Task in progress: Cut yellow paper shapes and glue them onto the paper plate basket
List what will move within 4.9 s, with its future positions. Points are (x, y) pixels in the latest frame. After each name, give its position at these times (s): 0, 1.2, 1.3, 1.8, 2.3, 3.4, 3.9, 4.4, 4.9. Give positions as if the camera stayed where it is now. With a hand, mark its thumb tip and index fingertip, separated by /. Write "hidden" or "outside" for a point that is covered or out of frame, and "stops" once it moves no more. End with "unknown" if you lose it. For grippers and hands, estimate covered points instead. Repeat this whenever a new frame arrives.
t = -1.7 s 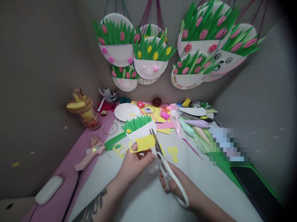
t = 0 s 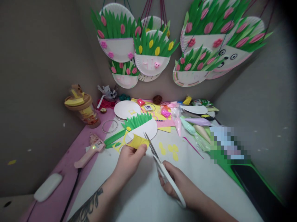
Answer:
yellow paper strip with cut-out holes: (137, 142) (142, 133) (142, 133) (143, 134) (147, 134) (149, 138) (151, 140) (153, 143) (153, 146)
left hand: (146, 144)/(143, 154) (139, 138)/(138, 149) (141, 139)/(140, 148) (145, 143)/(141, 152) (142, 142)/(139, 151) stops

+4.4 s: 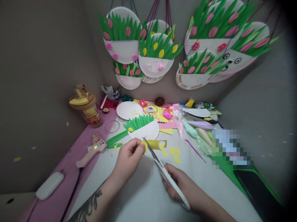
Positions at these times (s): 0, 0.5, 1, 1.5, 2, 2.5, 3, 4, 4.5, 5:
yellow paper strip with cut-out holes: (155, 145) (155, 148) (153, 148) (151, 148) (146, 155) (139, 163) stops
small yellow paper oval: hidden hidden hidden hidden (144, 145) (141, 139) (140, 141) (141, 141) stops
left hand: (144, 144)/(142, 153) (143, 143)/(141, 152) (143, 143)/(142, 152) (142, 142)/(141, 151) (141, 141)/(141, 149) (140, 139)/(140, 142) (144, 141)/(143, 136) (144, 140)/(141, 140) (147, 142)/(140, 142) (148, 143)/(144, 144)
right hand: (166, 195)/(167, 184) (166, 194)/(168, 183) (167, 194)/(168, 183) (167, 194)/(168, 184) (166, 194)/(168, 184) (165, 187)/(168, 180) (166, 185)/(167, 178) (165, 186)/(167, 180) (162, 187)/(166, 182) (163, 189)/(166, 182)

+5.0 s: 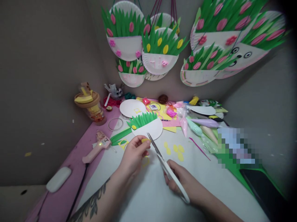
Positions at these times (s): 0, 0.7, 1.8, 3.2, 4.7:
white-handled scissors: (164, 163) (164, 164) (164, 163) (165, 164) (188, 149)
small yellow paper oval: (145, 141) (144, 141) (145, 141) (146, 141) (171, 130)
left hand: (152, 140)/(148, 141) (152, 141)/(148, 143) (152, 140)/(148, 143) (151, 140)/(148, 146) (180, 130)/(173, 129)
right hand: (167, 185)/(170, 179) (166, 186)/(169, 180) (168, 186)/(168, 179) (169, 185)/(168, 179) (192, 161)/(180, 158)

